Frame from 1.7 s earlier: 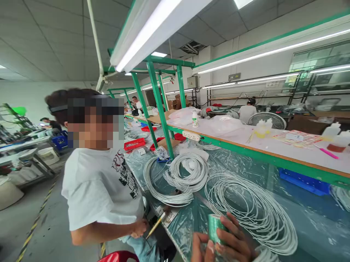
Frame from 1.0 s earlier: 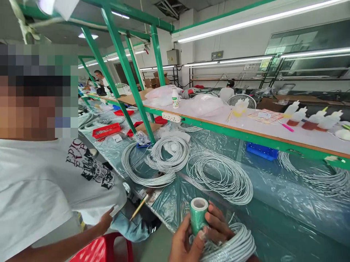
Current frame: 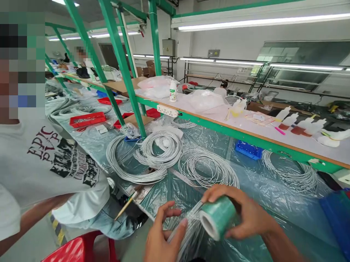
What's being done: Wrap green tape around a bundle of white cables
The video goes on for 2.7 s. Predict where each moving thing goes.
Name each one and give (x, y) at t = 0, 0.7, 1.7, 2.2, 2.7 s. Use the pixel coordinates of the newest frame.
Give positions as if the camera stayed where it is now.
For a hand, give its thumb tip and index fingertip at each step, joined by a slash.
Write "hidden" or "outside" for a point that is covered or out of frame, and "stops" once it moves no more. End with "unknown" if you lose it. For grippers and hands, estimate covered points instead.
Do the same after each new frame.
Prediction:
green tape roll: (218, 218) (216, 253) (224, 231) (226, 225) (186, 192)
thick bundle of white cables: (189, 233) (202, 220) (204, 235) outside outside
left hand: (185, 216)/(174, 204) (202, 222)/(202, 233) outside unknown
right hand: (223, 239)/(209, 205) (229, 251)/(208, 232) (196, 245)/(193, 244) (215, 205)/(215, 217) (183, 187)/(186, 186)

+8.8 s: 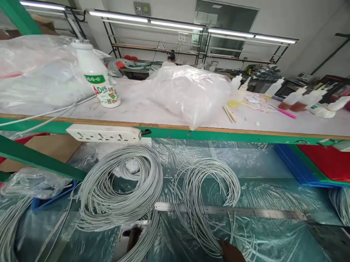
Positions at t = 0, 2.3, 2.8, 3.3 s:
loose coil of white cables: (206, 200) hidden hidden (216, 174)

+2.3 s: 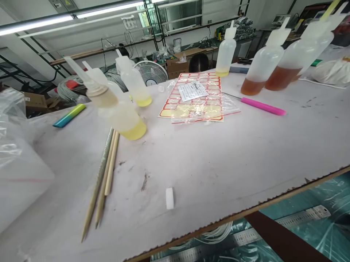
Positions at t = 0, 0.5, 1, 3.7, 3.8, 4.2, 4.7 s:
loose coil of white cables: hidden hidden (199, 213) (208, 213) stops

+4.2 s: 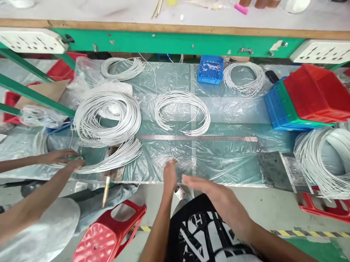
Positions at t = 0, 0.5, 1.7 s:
left hand: (178, 163)/(187, 161) (163, 174)/(167, 175) (163, 202)/(165, 196)
right hand: (210, 193)/(186, 175) (177, 170)/(172, 176) (169, 204)/(168, 207)

